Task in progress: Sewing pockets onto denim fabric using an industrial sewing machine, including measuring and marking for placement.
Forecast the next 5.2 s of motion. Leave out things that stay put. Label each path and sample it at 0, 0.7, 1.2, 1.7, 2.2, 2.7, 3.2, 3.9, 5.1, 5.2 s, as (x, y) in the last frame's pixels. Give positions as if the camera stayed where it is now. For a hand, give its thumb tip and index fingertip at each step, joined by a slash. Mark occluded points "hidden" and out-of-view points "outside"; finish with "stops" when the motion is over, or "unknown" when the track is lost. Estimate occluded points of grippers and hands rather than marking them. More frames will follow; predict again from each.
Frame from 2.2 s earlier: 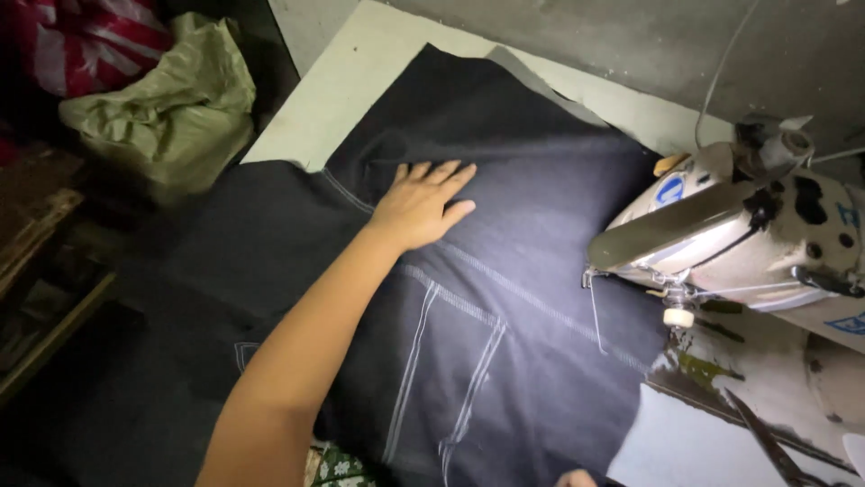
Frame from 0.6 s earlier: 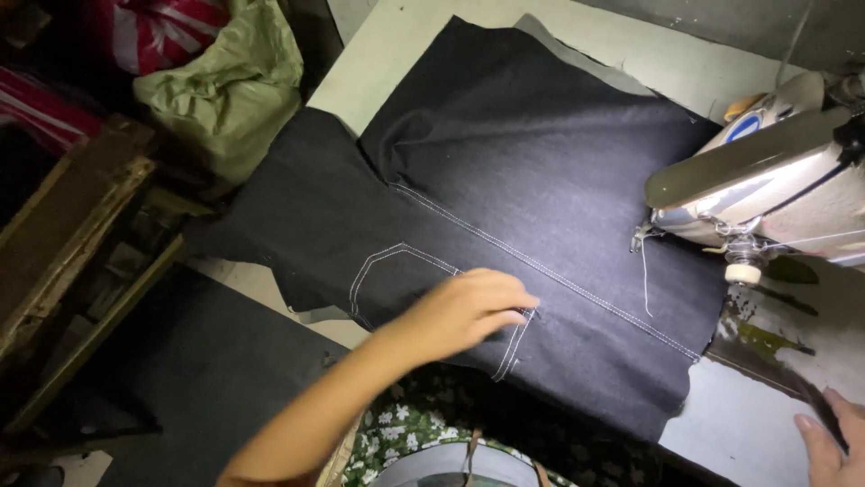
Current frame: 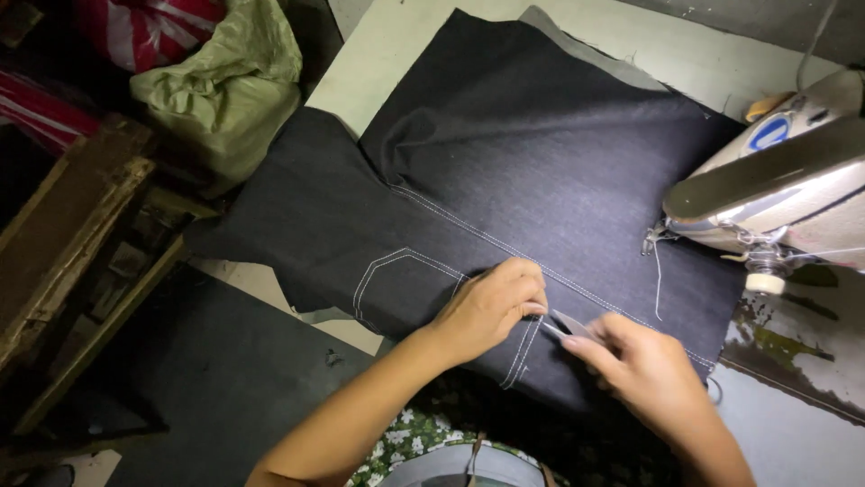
metal tailor's scissors: (601, 344) (850, 390) outside stops
yellowish measuring tape: hidden hidden hidden (592, 440) (609, 355) (610, 333) (594, 350) (637, 366) (648, 375) (651, 372)
left hand: (539, 308)/(539, 306) (570, 383)/(597, 336) (571, 465)/(582, 451) (515, 419)/(501, 425) (529, 323)/(517, 331) (585, 318)/(580, 334) (567, 423)/(600, 404) (604, 433)/(593, 346) (595, 354)/(585, 344) (591, 352)/(584, 343)
right hand: (568, 346)/(584, 358) (822, 359)/(838, 352) (538, 486)/(543, 454) outside/(664, 456) (694, 406)/(678, 400) (640, 356)/(608, 333) (630, 377)/(621, 354) (698, 399)/(694, 390) (714, 406)/(710, 408) (716, 394)/(715, 396)

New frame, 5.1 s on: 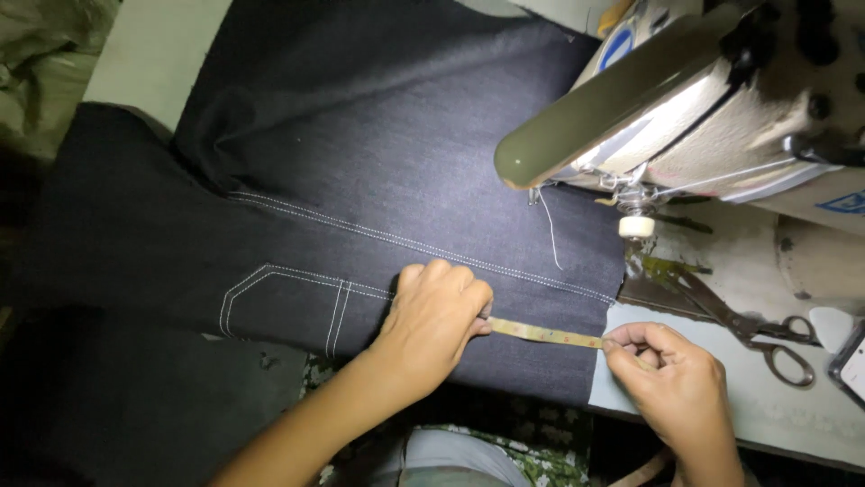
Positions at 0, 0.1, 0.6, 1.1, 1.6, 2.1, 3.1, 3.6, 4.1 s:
yellowish measuring tape: (547, 334) (550, 331) (559, 287) (569, 227) (585, 236) (589, 234) (572, 231) (598, 246) (579, 243)
left hand: (492, 325)/(479, 318) (488, 324)/(478, 317) (477, 294)/(479, 304) (491, 199)/(494, 200) (486, 203)/(492, 203) (486, 214)/(500, 219) (535, 288)/(523, 218) (536, 296)/(523, 228) (533, 290)/(519, 226)
right hand: (612, 350)/(609, 351) (613, 337)/(612, 339) (626, 285)/(620, 280) (623, 250)/(644, 257) (627, 257)/(640, 246) (624, 252)/(638, 235) (631, 256)/(651, 245) (821, 321)/(856, 342) (784, 317)/(808, 304)

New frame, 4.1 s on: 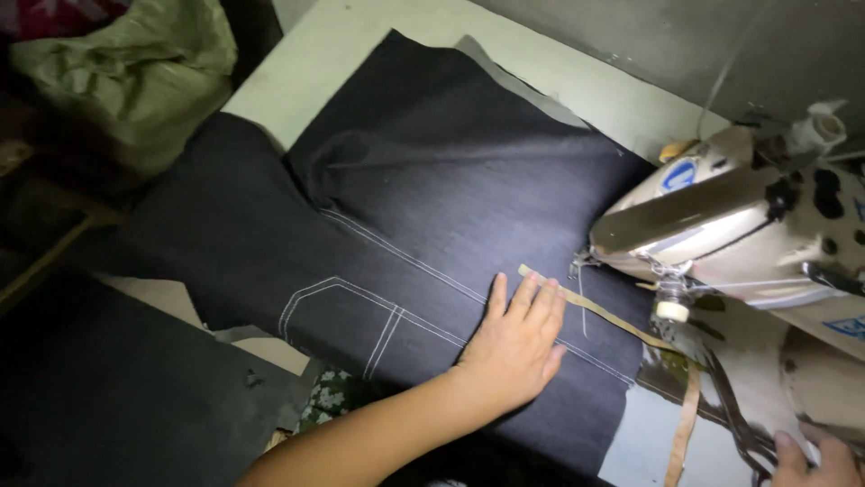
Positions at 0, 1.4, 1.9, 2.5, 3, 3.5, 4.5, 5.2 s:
yellowish measuring tape: (615, 319) (636, 323) (655, 354) (573, 302) (522, 270) (628, 329) (504, 383) (532, 385)
white tailor's chalk: hidden outside hidden hidden hidden (800, 452) hidden hidden
left hand: (566, 352)/(564, 294) (569, 354)/(576, 294) (556, 357)/(566, 304) (553, 351)/(549, 305) (554, 346)/(556, 298) (553, 294)/(566, 284) (488, 289)/(512, 270) (479, 282)/(506, 270)
right hand: (782, 437)/(806, 429) outside (541, 304)/(511, 288) (511, 276)/(502, 267) (531, 303)/(514, 277) (828, 448)/(836, 423) (525, 379)/(523, 361) (546, 416)/(540, 398)

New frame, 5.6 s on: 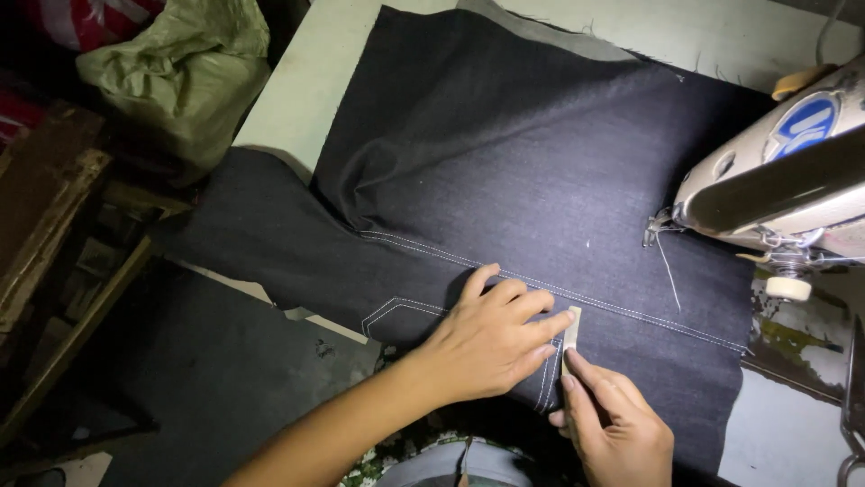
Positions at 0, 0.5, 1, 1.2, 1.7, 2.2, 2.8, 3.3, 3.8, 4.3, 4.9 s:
yellowish measuring tape: (570, 345) (565, 338) (563, 351) (562, 348) (562, 347) (562, 341) (563, 321) (559, 319) (562, 315) (566, 328) (566, 335)
left hand: (550, 350)/(570, 316) (551, 338)/(572, 306) (543, 327)/(570, 303) (544, 327)/(570, 303) (544, 324)/(569, 301) (546, 323)/(570, 297) (544, 319)/(569, 291) (543, 313)/(565, 288) (553, 295)/(554, 303) (563, 307)/(564, 304) (573, 311)/(562, 319)
right hand: (567, 384)/(566, 357) (561, 376)/(560, 350) (561, 400)/(558, 369) (558, 395)/(556, 366) (556, 392)/(554, 365) (560, 384)/(554, 359) (557, 358)/(554, 332) (554, 356)/(549, 331) (562, 359)/(556, 331) (564, 372)/(561, 338) (567, 377)/(564, 342)

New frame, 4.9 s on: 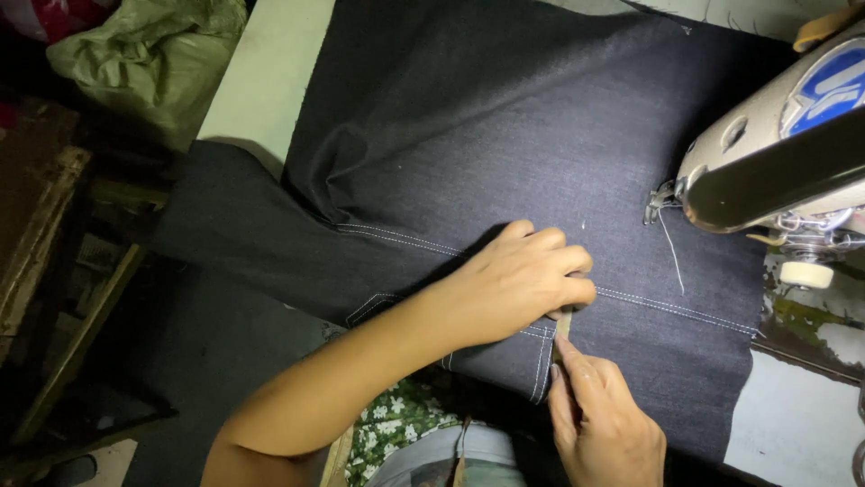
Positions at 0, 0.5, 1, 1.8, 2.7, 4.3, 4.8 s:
yellowish measuring tape: (562, 327) (560, 330) (565, 304) (568, 252) (567, 250) (568, 321) (565, 327)
left hand: (569, 302)/(557, 311) (572, 288)/(568, 307) (560, 269)/(576, 270) (573, 228)/(574, 217) (579, 221)/(585, 225) (565, 289)/(586, 259) (556, 273)/(576, 262)
right hand: (564, 371)/(560, 335) (564, 370)/(557, 334) (561, 353)/(559, 319) (562, 304)/(559, 270) (562, 297)/(560, 265) unknown

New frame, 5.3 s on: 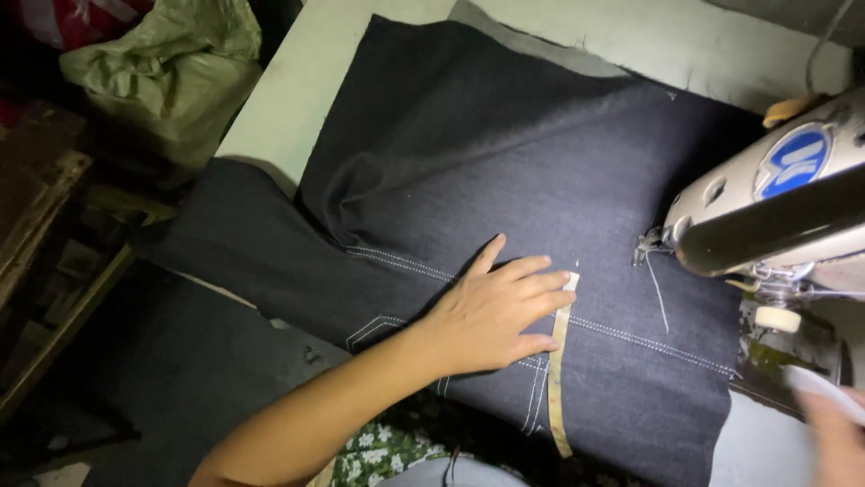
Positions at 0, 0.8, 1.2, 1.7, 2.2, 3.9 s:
dark denim garment piece: (443, 273) (443, 273) (443, 273) (443, 273) (456, 239) (549, 322)
yellowish measuring tape: (557, 363) (555, 354) (556, 354) (556, 395) hidden hidden
white tailor's chalk: (814, 384) (582, 254) (573, 254) hidden hidden hidden
left hand: (554, 348)/(570, 300) (552, 345)/(569, 294) (553, 345)/(568, 294) (552, 379)/(564, 358) (552, 170)/(569, 138) (411, 299)/(426, 264)
right hand: (806, 389)/(823, 400) (587, 257)/(579, 250) (581, 256)/(572, 251) unknown

